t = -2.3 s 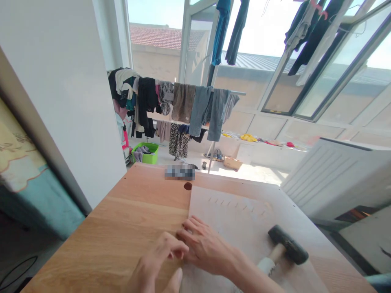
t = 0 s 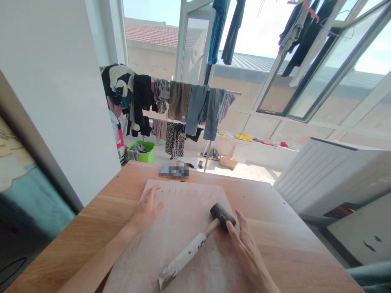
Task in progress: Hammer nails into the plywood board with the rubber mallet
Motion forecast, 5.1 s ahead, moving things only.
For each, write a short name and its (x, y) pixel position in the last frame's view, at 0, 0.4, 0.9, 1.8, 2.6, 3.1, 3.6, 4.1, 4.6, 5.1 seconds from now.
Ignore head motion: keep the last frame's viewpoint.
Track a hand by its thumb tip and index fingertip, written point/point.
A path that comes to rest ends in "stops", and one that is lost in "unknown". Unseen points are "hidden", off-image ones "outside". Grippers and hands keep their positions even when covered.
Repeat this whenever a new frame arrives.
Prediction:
left hand: (163, 202)/(160, 188) (169, 179)/(167, 175) (170, 181)/(170, 177) (160, 187)/(167, 184) (166, 186)/(173, 183) (167, 187)/(173, 184) (168, 188)/(174, 185) (174, 188)/(177, 186) (179, 187)/(183, 187) (179, 191)/(184, 189)
right hand: (230, 222)/(236, 211) (218, 184)/(216, 182) (200, 179)/(202, 172) (212, 190)/(205, 178) (207, 189)/(198, 178) (206, 190)/(197, 178) (205, 190)/(195, 181) (197, 190)/(189, 183) (190, 189)/(183, 187) (188, 190)/(183, 191)

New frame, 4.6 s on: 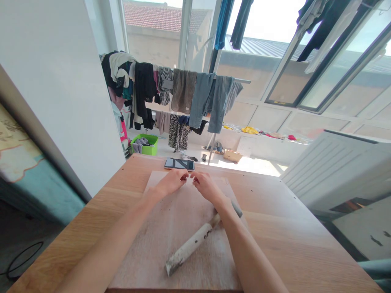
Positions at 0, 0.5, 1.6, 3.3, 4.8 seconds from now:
plywood board: (185, 219) (185, 219) (185, 219) (149, 213) (202, 226)
bunch of steel nails: (189, 180) (189, 180) (180, 194) (191, 206) (191, 206)
left hand: (184, 180)/(189, 180) (185, 184)/(190, 182) (180, 192)/(183, 190) (67, 248)/(77, 231) (155, 261)/(153, 244)
right hand: (196, 182)/(189, 180) (195, 183)/(189, 184) (186, 192)/(184, 192) unknown

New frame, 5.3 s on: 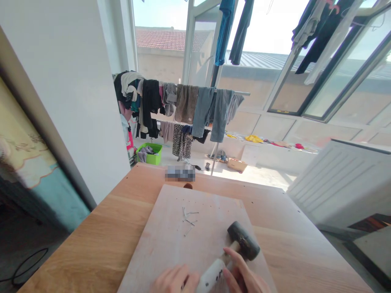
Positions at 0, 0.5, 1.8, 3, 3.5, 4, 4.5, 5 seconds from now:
rubber mallet with white handle: (220, 250) (238, 262) (255, 234) (257, 239) (259, 240) (260, 239) (257, 240) (257, 240)
bunch of steel nails: (188, 217) (188, 217) (229, 231) (223, 233) stops

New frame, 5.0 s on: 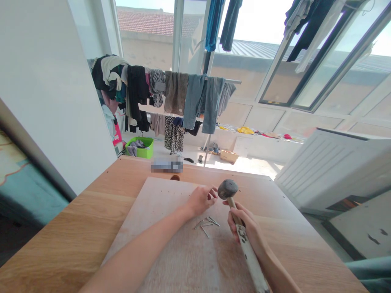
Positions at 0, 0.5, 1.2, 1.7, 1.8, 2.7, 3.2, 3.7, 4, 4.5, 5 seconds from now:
left hand: (215, 201)/(219, 194) (214, 201)/(220, 194) (214, 201)/(219, 194) (215, 201)/(219, 194) (215, 201)/(219, 194) (215, 200)/(219, 195) (214, 201)/(220, 195) (217, 202)/(217, 193) (207, 217)/(208, 212) (210, 226)/(208, 219) (214, 224)/(210, 216)

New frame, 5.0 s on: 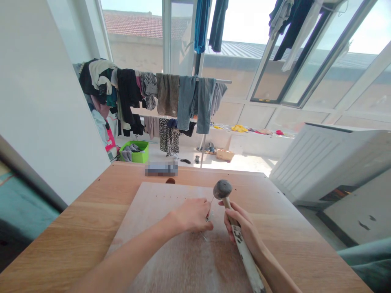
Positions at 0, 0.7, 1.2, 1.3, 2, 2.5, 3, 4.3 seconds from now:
rubber mallet with white handle: (236, 230) (236, 230) (236, 230) (236, 230) (236, 229) (236, 230) (229, 225) (224, 232)
steel nail: hidden (206, 220) (196, 212) (196, 213) (201, 197) stops
left hand: (211, 227)/(207, 218) (205, 224)/(203, 220) (190, 214)/(195, 215) (191, 215)/(196, 217) (197, 197)/(200, 200) (202, 201)/(204, 201) stops
right hand: (226, 206)/(219, 200) (226, 207)/(219, 200) (226, 207)/(219, 201) (226, 207)/(219, 201) (226, 207)/(219, 201) (226, 206)/(218, 200) (220, 199)/(213, 194) (217, 205)/(207, 200)

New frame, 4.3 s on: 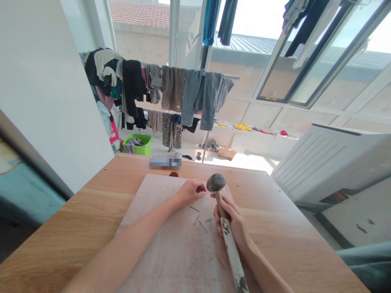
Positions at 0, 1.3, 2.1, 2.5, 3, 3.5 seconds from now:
left hand: (204, 193)/(205, 194) (204, 193)/(205, 195) (204, 194)/(206, 195) (205, 194)/(206, 195) (203, 194)/(204, 195) (199, 202)/(200, 196)

